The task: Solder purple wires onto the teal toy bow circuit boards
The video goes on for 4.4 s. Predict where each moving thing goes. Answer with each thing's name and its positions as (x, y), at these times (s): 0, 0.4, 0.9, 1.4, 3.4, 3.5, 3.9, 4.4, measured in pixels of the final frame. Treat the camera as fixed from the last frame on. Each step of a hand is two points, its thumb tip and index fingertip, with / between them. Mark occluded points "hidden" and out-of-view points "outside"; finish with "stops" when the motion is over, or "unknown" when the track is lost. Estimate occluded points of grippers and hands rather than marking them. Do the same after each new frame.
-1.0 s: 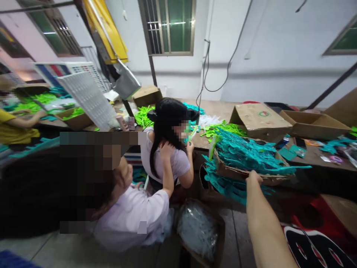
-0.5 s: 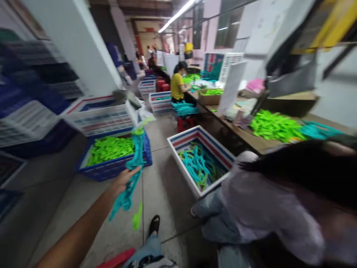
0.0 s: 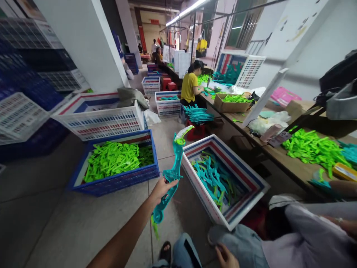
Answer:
teal toy bow body: (172, 177) (181, 149) (186, 114) (186, 100) hidden (202, 90) stops
lime green bow limb: (183, 134) (197, 124) (203, 100) (204, 94) (204, 88) (204, 88) (202, 87) (200, 85)
left hand: (179, 180)/(177, 178) (184, 152)/(184, 153) (186, 115)/(187, 117) (183, 100)/(183, 103) (205, 89)/(206, 89) (205, 89)/(206, 90) (201, 94)/(203, 95) (201, 90)/(202, 90)

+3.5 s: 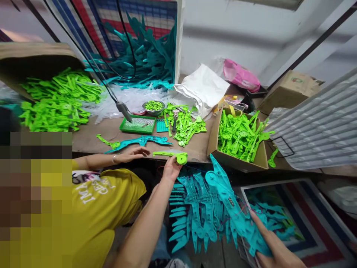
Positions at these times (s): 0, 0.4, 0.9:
teal toy bow body: (233, 207) (209, 188) (177, 167)
lime green bow limb: (173, 156) (162, 155) (134, 147)
left hand: (176, 154)/(177, 152) (190, 179)/(190, 174) (154, 157)/(159, 155)
right hand: (264, 243)/(255, 215) (217, 197)/(208, 177) (185, 169)/(177, 157)

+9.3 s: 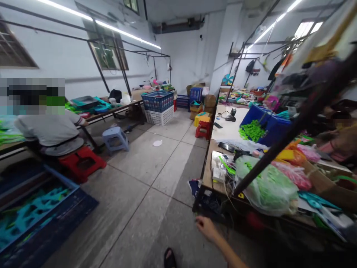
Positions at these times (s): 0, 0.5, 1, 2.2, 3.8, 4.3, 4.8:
single thin wire with small component: hidden hidden hidden (227, 120) hidden (228, 98) (235, 101)
right hand: (200, 223)/(196, 220) (184, 167)/(183, 169) (172, 124)/(172, 126) (225, 119)/(226, 121) unknown

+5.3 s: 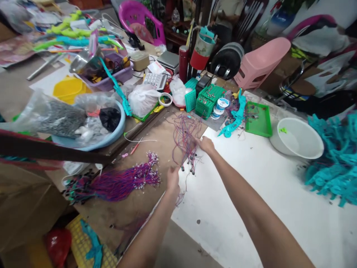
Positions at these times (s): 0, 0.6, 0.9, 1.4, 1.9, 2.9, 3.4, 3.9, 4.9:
bunch of purple wires with small circuit boards: (186, 139) (188, 138) (208, 156) (269, 198) (288, 208) outside hidden hidden hidden
few loose purple wires: (142, 220) (142, 220) (142, 220) (142, 220) (142, 220) hidden hidden hidden (142, 230)
left hand: (182, 165)/(181, 166) (186, 151)/(188, 151) (189, 137)/(201, 139) (204, 168)/(204, 168) (211, 161)/(210, 163) (236, 212)/(235, 204) unknown
right hand: (195, 137)/(201, 139) (192, 147)/(190, 149) (217, 165)/(220, 173) (287, 218)/(287, 227) (296, 227)/(285, 227) outside unknown

